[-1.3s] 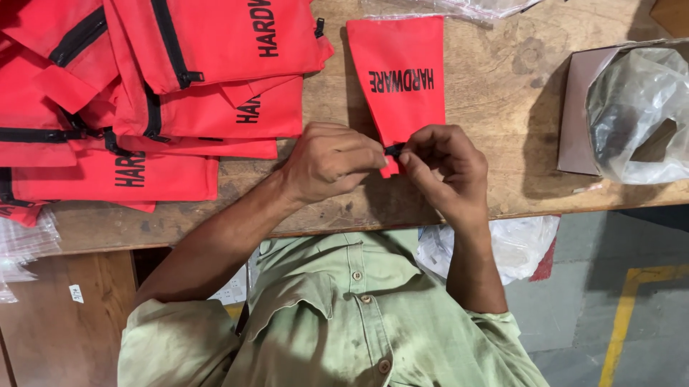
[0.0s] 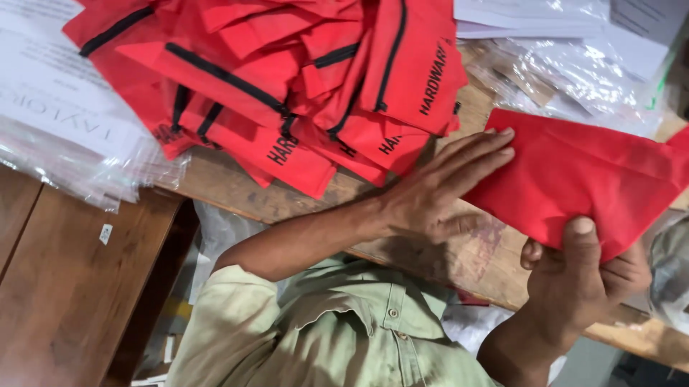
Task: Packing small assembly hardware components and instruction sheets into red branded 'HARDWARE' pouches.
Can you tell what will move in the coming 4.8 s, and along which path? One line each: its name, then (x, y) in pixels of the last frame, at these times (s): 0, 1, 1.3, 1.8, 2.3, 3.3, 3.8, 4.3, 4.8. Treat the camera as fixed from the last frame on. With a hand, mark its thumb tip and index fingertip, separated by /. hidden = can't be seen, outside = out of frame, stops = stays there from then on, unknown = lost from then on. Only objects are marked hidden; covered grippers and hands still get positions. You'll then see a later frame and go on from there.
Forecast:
red HARDWARE zipper pouch: (574, 181) (368, 126) stops
white printed instruction sheet: hidden hidden hidden hidden (515, 19) (552, 115) (571, 164) (559, 176) (549, 153)
left hand: (491, 212)/(509, 150) (449, 275)/(444, 262) (450, 263)/(443, 252) (484, 248)/(480, 236) (484, 247)/(494, 244) (502, 230)/(504, 222) (499, 166)/(495, 148) (464, 140)/(472, 131) (472, 137)/(463, 103)
right hand: (581, 222)/(565, 228) (425, 156)/(439, 114) (409, 165)/(412, 127) (500, 88)/(503, 75) (468, 26)/(467, 14) unknown

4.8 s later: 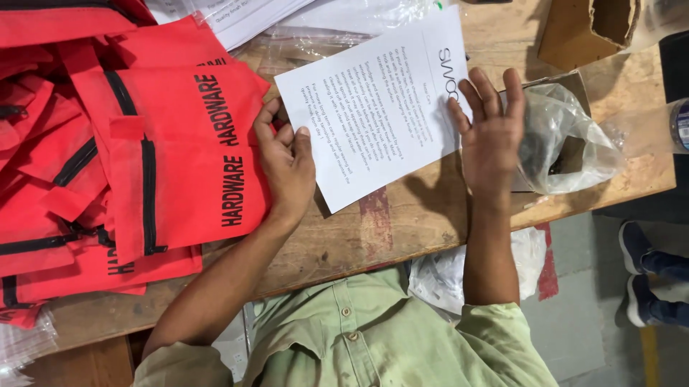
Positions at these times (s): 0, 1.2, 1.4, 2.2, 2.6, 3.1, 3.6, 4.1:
white printed instruction sheet: (375, 108) (410, 106) (411, 88) (397, 137) (365, 130) stops
left hand: (304, 130)/(276, 103) (314, 127)/(310, 98) (327, 133)/(322, 106) (338, 148)/(321, 120) (321, 127)/(296, 97) (323, 129)/(307, 105) stops
right hand: (508, 120)/(514, 68) (534, 178)/(498, 119) (463, 137)/(473, 107) (442, 148)/(446, 126) (404, 170)/(387, 149) (395, 175)/(375, 156) (390, 181)/(373, 158) (392, 176)/(372, 159)

